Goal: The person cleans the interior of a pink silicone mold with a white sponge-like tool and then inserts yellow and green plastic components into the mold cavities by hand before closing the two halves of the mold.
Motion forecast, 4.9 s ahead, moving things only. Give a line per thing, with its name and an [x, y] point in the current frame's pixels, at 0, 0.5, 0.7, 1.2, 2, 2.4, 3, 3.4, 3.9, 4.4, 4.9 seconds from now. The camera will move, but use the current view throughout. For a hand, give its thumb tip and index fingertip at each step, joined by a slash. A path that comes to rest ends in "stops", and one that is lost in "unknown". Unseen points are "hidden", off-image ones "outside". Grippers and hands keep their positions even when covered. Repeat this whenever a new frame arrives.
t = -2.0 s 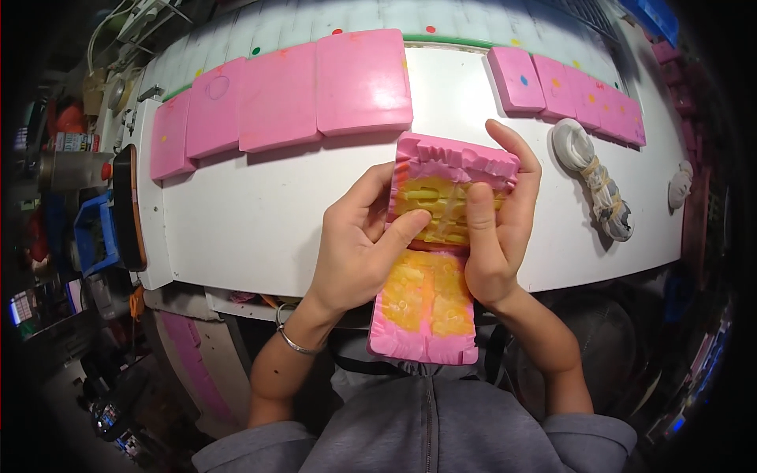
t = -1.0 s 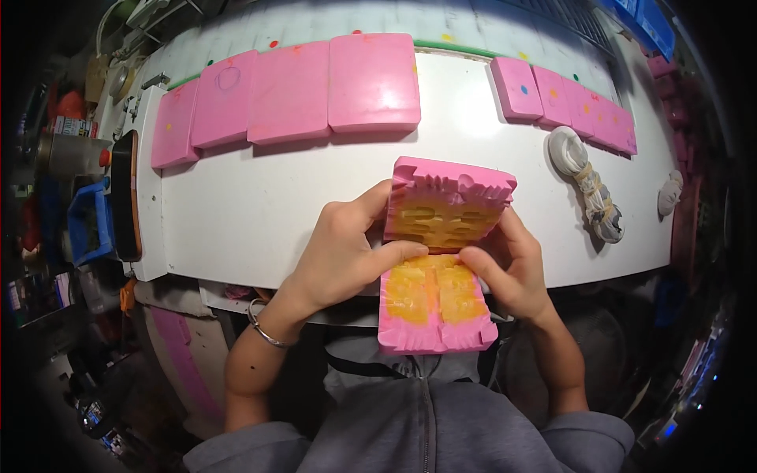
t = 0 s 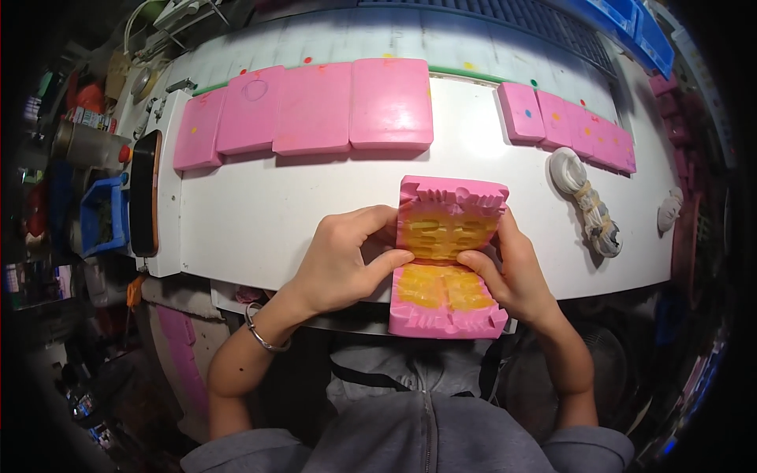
pink silicone mold with yellow interior: [447, 259] [447, 261] [446, 256] [443, 250] [448, 266] [444, 273] [443, 281] [437, 285] [433, 282] [434, 279] [435, 274]
left hand: [407, 255]/[406, 224] [427, 260]/[425, 210] [434, 259]/[427, 206] [441, 256]/[430, 193] [466, 259]/[467, 211] [455, 264]/[460, 211] [456, 267]/[454, 210] [454, 272]/[443, 191] [425, 273]/[418, 200] [406, 277]/[409, 236] [420, 280]/[417, 227]
right hand: [464, 253]/[471, 205] [459, 256]/[463, 198] [456, 252]/[465, 194] [451, 252]/[461, 202] [485, 252]/[489, 234] [487, 248]/[485, 233] [465, 282]/[466, 254] [455, 279]/[463, 244] [438, 282]/[445, 234] stops

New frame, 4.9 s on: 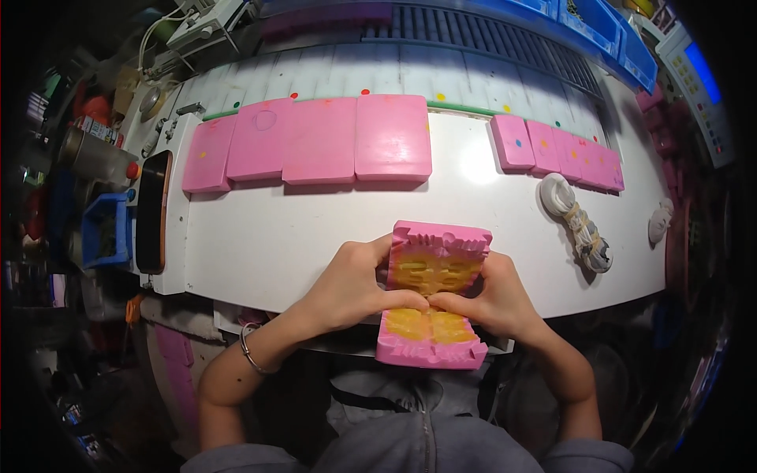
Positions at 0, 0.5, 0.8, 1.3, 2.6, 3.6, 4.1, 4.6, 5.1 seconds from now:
pink silicone mold with yellow interior: [434, 296] [434, 292] [436, 300] [444, 314] [447, 302] [198, 105] [217, 65] [220, 48] hidden
pink silicone mold with purple interior: [393, 138] [393, 138] [393, 138] [393, 138] [393, 138] [393, 138] [393, 138] [399, 134] [450, 247]
left hand: [420, 302]/[416, 252] [400, 296]/[413, 257] [404, 302]/[409, 260] [423, 391]/[444, 287] [443, 331]/[444, 280] [207, 102]/[238, 114] [231, 70]/[194, 72] [305, 69]/[279, 44] [445, 309]/[451, 188]
right hand: [435, 302]/[437, 258] [434, 301]/[435, 258] [471, 306]/[480, 230] [452, 335]/[481, 304] [458, 322]/[475, 279] [453, 202]/[440, 188] [438, 233]/[428, 224] [417, 193]/[414, 96] [442, 292]/[476, 167]

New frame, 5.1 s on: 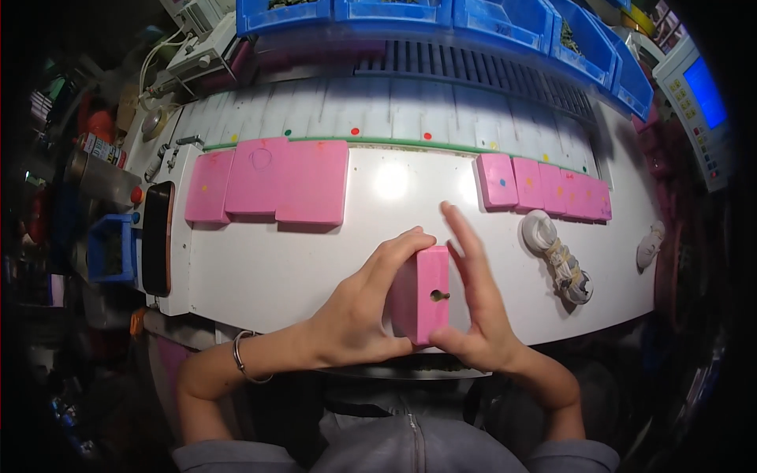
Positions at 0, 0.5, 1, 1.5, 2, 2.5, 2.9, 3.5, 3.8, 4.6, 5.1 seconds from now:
pink silicone mold with purple interior: [423, 296] [425, 298] [410, 290] [415, 299] [412, 298] [408, 315] [419, 312] [354, 246] stops
dark green molded piece with skull shapes: hidden hidden [400, 282] [418, 304] [411, 293] [416, 299] [426, 300] [449, 286] [413, 297] [451, 346] [428, 355]
yellow insert with three purple prongs: hidden hidden hidden hidden hidden hidden hidden [478, 258] [460, 276] [493, 312] [557, 246]
left hand: [422, 341]/[430, 238] [415, 343]/[417, 241] [402, 315]/[370, 231] [417, 318]/[397, 284] [387, 284]/[376, 271] [397, 297]/[388, 279] [402, 269]/[407, 273] [258, 202]/[283, 186] [431, 323]/[441, 272] [472, 359]/[468, 347] [450, 355]/[457, 351]
right hand: [417, 331]/[455, 215] [432, 324]/[421, 230] [445, 314]/[439, 266] [423, 308]/[427, 291] [471, 362]/[475, 355] [425, 316]/[432, 302] [429, 311]/[434, 297] [465, 302]/[478, 283] [452, 287]/[458, 254] [513, 237]/[502, 300] [585, 190]/[567, 237]

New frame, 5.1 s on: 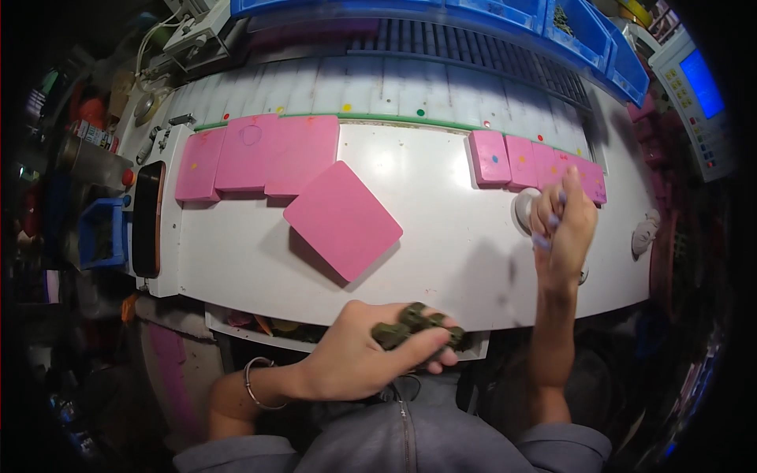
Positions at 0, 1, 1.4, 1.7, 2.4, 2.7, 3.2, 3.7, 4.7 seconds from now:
pink silicone mold with purple interior: [343, 221] [343, 221] [343, 221] [343, 221] [343, 221] [343, 221] [343, 221] [343, 221] [319, 216]
dark green molded piece with skull shapes: [416, 330] [433, 319] [450, 337] [452, 340] [429, 325] [435, 332] [433, 335] [450, 314] [682, 262]
yellow insert with three purple prongs: [549, 222] [468, 255] stops
yellow insert with three purple prongs: hidden hidden hidden [492, 299] [505, 245] stops
left hand: [439, 330]/[447, 327] [455, 342]/[425, 327] [476, 341]/[466, 350] [473, 345]/[478, 330] [452, 357]/[449, 261] [456, 358]/[451, 262] [453, 354]/[455, 287] [424, 322]/[432, 246] [324, 236]/[295, 179]
right hand: [576, 166]/[558, 212] [425, 265]/[440, 283] [451, 262]/[462, 307] [514, 221]/[494, 287] [492, 269]/[476, 273] [479, 323]/[469, 340] [481, 326]/[463, 356] [476, 335]/[463, 331] [688, 267]/[683, 265]

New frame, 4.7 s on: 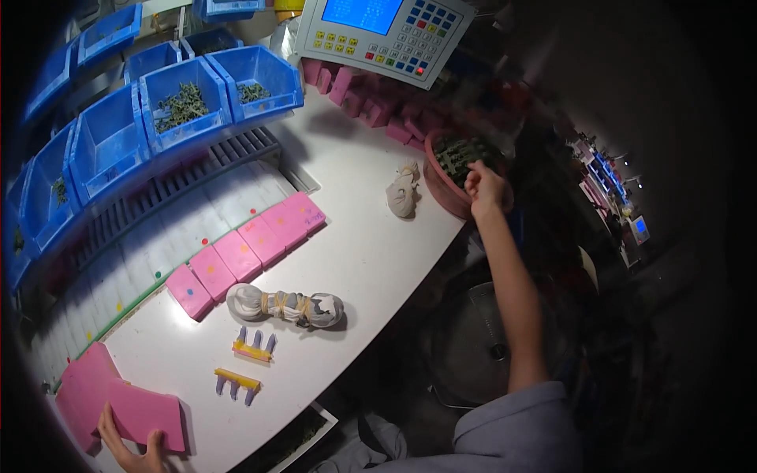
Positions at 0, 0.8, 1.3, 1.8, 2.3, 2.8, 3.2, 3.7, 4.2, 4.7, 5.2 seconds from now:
pink silicone mold with purple interior: [144, 416] [173, 434] [176, 406] [175, 405] [178, 407] [180, 406] [180, 413] [176, 406] [184, 403] [181, 402] [187, 401]
white cloth dabber bound with rubber bands: [285, 307] [271, 302] [229, 409] [249, 414] [223, 396] [215, 414] [225, 436] [202, 402] [171, 348] [154, 360] [154, 350]
left hand: [154, 429]/[109, 405] [190, 459]/[152, 420] [244, 432]/[149, 397] [244, 435]/[154, 395] [248, 433]/[157, 401] [247, 444]/[151, 402] [259, 453]/[147, 404] [237, 444]/[141, 379] [235, 439]/[145, 374] [228, 437]/[126, 375] unknown
right hand: [476, 160]/[469, 164] [299, 302]/[251, 275] [256, 410]/[206, 400] [277, 416]/[234, 416] [251, 403]/[204, 398] [247, 418]/[199, 414] [258, 440]/[210, 441] [249, 402]/[186, 405] [198, 359]/[155, 360] [192, 372]/[153, 374] [189, 367]/[153, 370]

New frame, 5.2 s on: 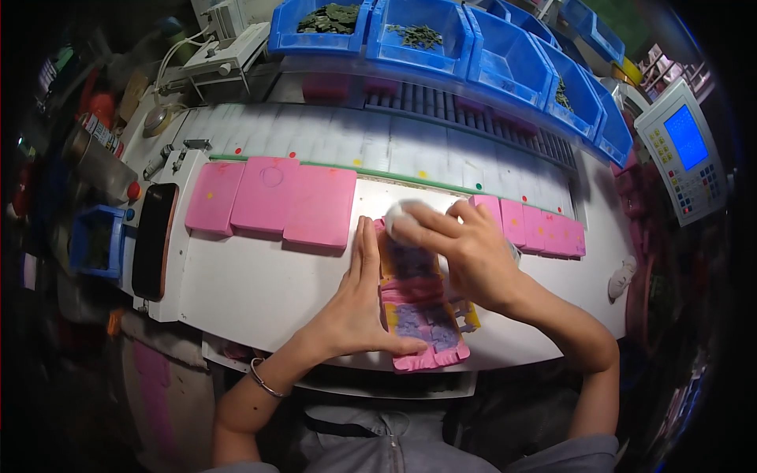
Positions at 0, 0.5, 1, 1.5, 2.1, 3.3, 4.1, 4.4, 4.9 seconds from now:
pink silicone mold with purple interior: [420, 291] [420, 293] [419, 294] [427, 299] [424, 297] [419, 320] [408, 341] [411, 345] [415, 352]
white cloth dabber bound with rubber bands: [428, 231] [539, 287] [546, 298] stops
yellow insert with three purple prongs: [466, 315] [466, 315] [469, 306] [448, 260] [451, 256] [441, 298] [434, 306] [438, 312] [443, 324]
right hand: [440, 268]/[406, 242] [538, 302]/[528, 271] [471, 313]/[476, 290] [442, 267]/[443, 258] [454, 252]/[450, 258] [430, 314]/[431, 303] [418, 320]/[423, 300] [426, 319]/[430, 294] [424, 340]/[424, 319]

